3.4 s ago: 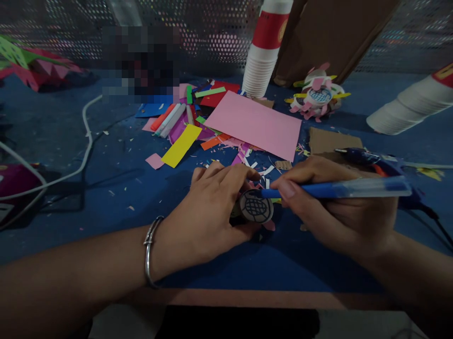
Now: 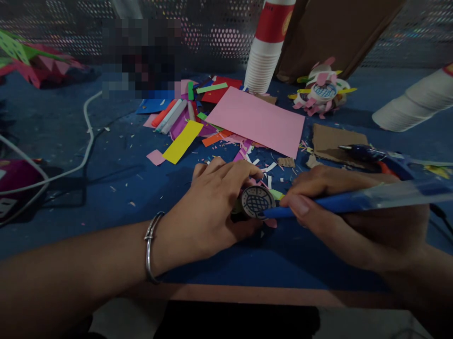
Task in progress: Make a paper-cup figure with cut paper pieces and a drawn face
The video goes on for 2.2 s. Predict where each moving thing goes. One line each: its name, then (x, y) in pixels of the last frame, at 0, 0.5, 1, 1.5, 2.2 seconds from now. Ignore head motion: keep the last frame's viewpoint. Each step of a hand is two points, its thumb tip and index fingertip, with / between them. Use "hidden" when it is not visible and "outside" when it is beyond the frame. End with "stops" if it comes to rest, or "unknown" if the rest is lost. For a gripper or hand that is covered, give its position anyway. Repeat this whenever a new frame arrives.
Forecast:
right hand: (287, 199)/(295, 222) (292, 198)/(302, 221) (296, 191)/(299, 214) (298, 192)/(301, 214) (298, 192)/(303, 216)

